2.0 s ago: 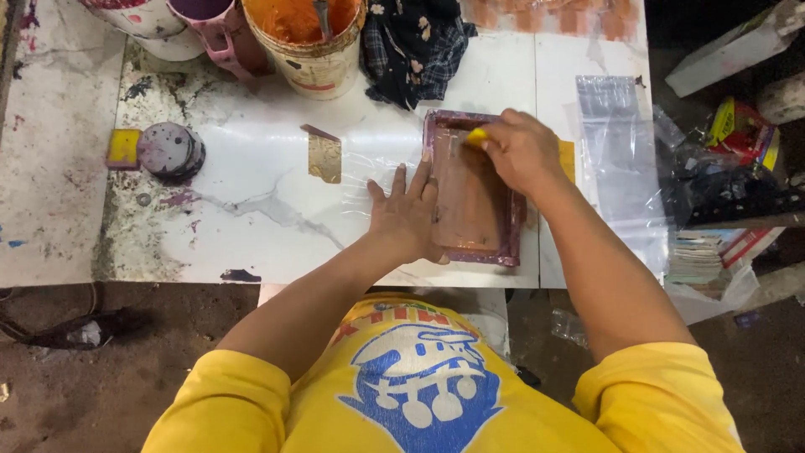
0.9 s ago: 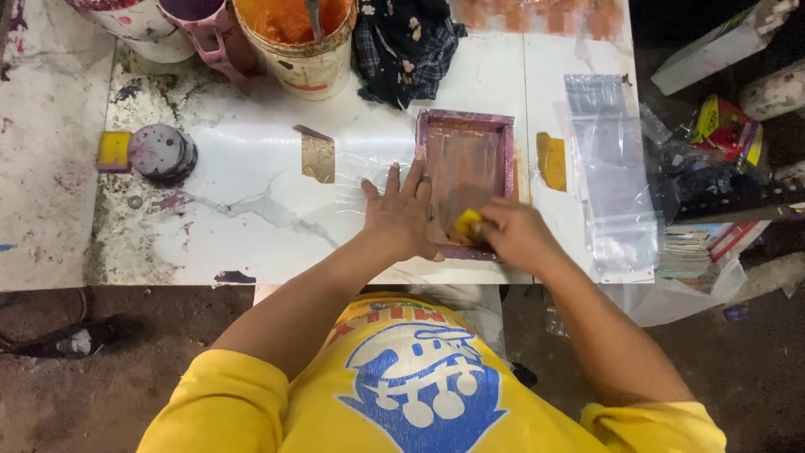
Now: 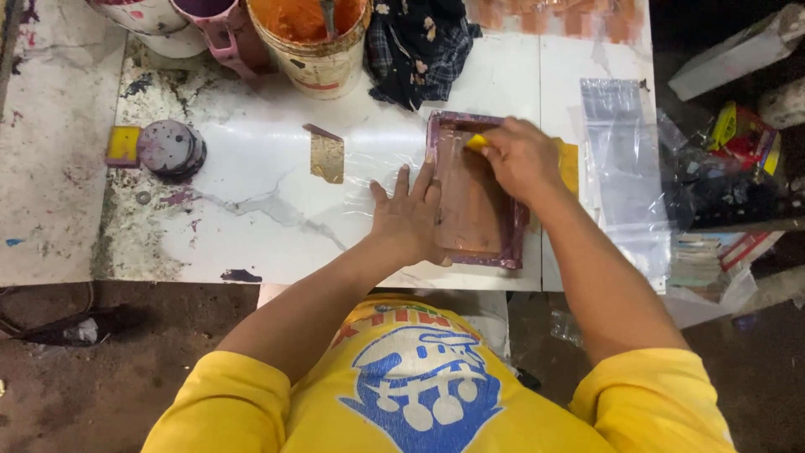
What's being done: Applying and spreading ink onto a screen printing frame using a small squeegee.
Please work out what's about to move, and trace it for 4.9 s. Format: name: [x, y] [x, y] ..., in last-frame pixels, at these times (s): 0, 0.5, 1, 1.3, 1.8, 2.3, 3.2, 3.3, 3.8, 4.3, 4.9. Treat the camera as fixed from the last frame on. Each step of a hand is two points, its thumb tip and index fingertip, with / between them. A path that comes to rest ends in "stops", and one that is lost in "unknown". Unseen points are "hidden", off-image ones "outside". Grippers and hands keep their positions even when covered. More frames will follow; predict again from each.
small yellow squeegee: [478, 142] [477, 137] [468, 252] [490, 169] [485, 198] [486, 168] [457, 246] [462, 249] [478, 131] [473, 245] [492, 137]
right hand: [484, 149]/[485, 144] [483, 145]/[483, 142] [479, 260]/[484, 261] [497, 179]/[499, 171] [495, 202]/[496, 208] [490, 174]/[495, 169] [467, 245]/[477, 252] [467, 251]/[480, 254] [485, 138]/[487, 136] [479, 252]/[485, 255] [497, 146]/[497, 139]

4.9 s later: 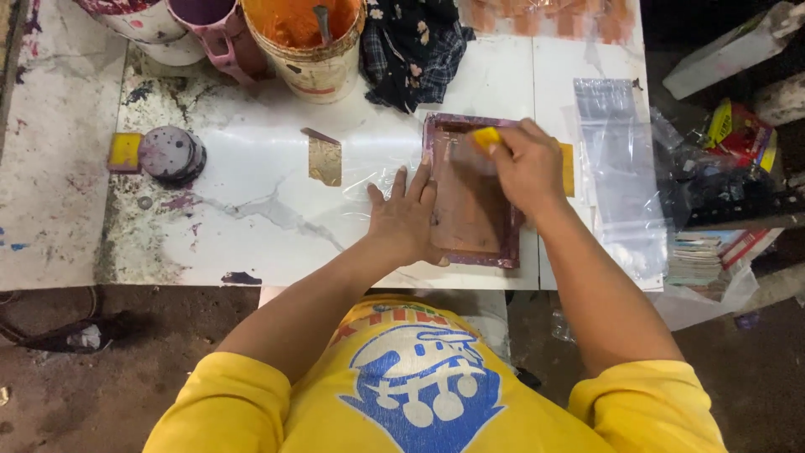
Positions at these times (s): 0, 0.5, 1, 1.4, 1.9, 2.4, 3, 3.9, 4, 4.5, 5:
small yellow squeegee: [487, 137] [474, 138] [479, 148] [480, 149] [458, 130] [442, 213] [468, 197] [477, 135] [476, 141] [466, 245] [473, 222]
right hand: [491, 147]/[492, 140] [482, 145]/[482, 143] [487, 151]/[487, 150] [485, 155]/[489, 153] [466, 130]/[459, 128] [445, 217]/[454, 221] [471, 205]/[471, 196] [484, 142]/[482, 138] [483, 149]/[482, 148] [473, 250]/[474, 251] [479, 228]/[483, 227]

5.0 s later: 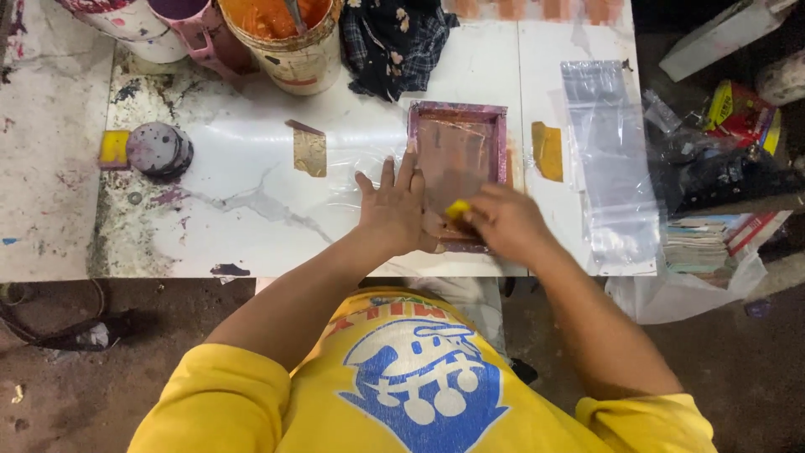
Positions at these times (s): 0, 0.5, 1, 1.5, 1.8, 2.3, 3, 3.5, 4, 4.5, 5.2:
small yellow squeegee: [459, 210] [450, 160] [464, 194] [444, 140] [446, 237] [455, 185] [441, 231] [468, 219] [459, 139] [460, 141] [453, 118]
right hand: [465, 216]/[470, 215] [451, 161]/[454, 159] [469, 200]/[472, 194] [450, 145]/[447, 139] [455, 244]/[454, 241] [457, 192]/[455, 185] [449, 232]/[463, 234] [475, 216]/[471, 221] [465, 148]/[465, 141] [465, 150]/[466, 142] [462, 121]/[457, 119]

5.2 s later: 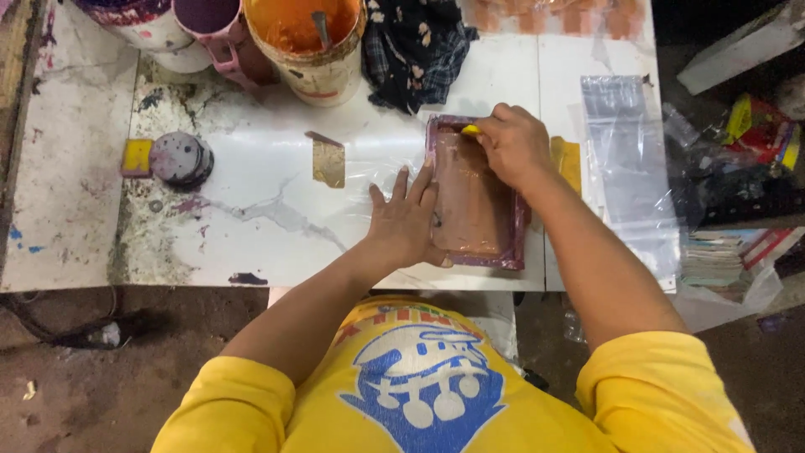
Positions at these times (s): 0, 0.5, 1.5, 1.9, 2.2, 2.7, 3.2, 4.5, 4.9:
small yellow squeegee: [472, 130] [469, 243] [475, 236] [461, 133] [462, 205] [482, 130] [473, 231] [464, 151] [448, 229]
right hand: [481, 133]/[476, 130] [477, 246]/[482, 252] [480, 245]/[473, 242] [471, 137]/[467, 136] [466, 202]/[476, 212] [491, 134]/[488, 131] [484, 231]/[486, 240] [468, 156]/[468, 150] [454, 230]/[462, 234]

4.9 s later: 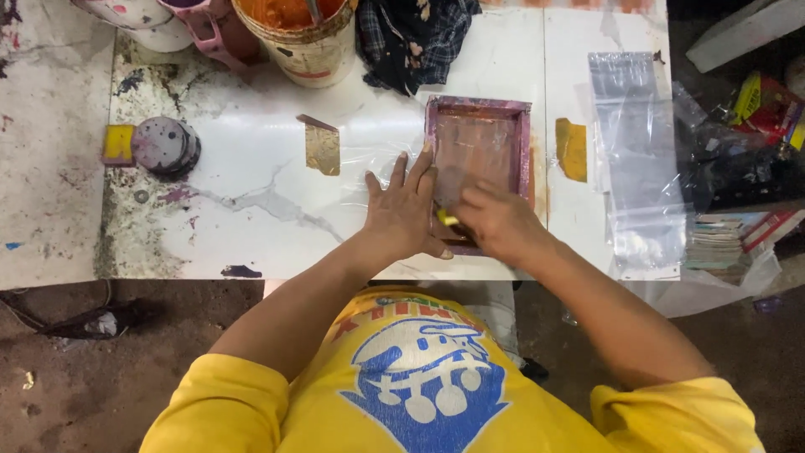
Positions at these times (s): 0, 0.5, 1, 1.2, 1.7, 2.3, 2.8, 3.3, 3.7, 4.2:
small yellow squeegee: [448, 218] [481, 122] [478, 225] [481, 167] [467, 229] [476, 139] [478, 211] [456, 176] [470, 239] [481, 245]
left hand: [451, 254]/[432, 172] [451, 256]/[433, 173] [450, 252]/[434, 172] [451, 255]/[434, 175] [449, 253]/[434, 174] [451, 254]/[433, 174] [448, 255]/[434, 173] [450, 256]/[433, 175] [449, 255]/[433, 175] [420, 221]/[389, 149]
right hand: [454, 219]/[462, 223] [489, 131]/[490, 124] [489, 231]/[494, 237] [490, 172]/[496, 173] [476, 236]/[471, 232] [482, 142]/[479, 139] [490, 217]/[487, 213] [464, 175]/[468, 182] [473, 251]/[481, 246] [566, 221]/[570, 204]

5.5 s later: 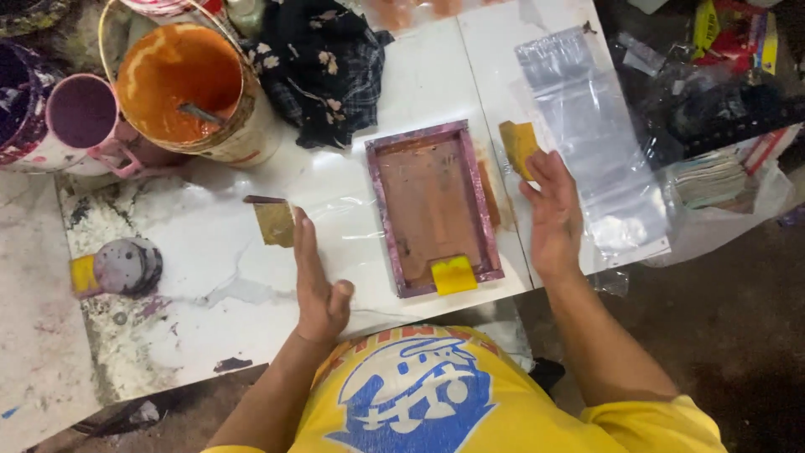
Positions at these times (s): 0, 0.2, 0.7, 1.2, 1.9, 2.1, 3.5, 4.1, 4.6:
small yellow squeegee: [453, 274] [453, 274] [453, 274] [453, 274] [453, 274] [437, 278] [392, 305] [396, 296] [396, 296]
purple screen printing frame: [433, 209] [433, 209] [433, 208] [431, 209] [433, 208] [428, 201] [368, 239] [373, 231] [373, 229]
left hand: [348, 292]/[307, 216] [341, 249]/[312, 203] [396, 227]/[378, 225] [389, 227]/[376, 226] [386, 228]/[377, 226] [388, 226]/[376, 229] [327, 263]/[316, 258] [330, 252]/[321, 246] [334, 252]/[323, 248]
right hand: [568, 215]/[555, 152] [555, 208]/[541, 136] [537, 217]/[534, 137] [555, 194]/[544, 129] [557, 200]/[543, 131] [553, 203]/[541, 132] [438, 303]/[436, 281] [438, 297]/[438, 273] [437, 298]/[439, 269]

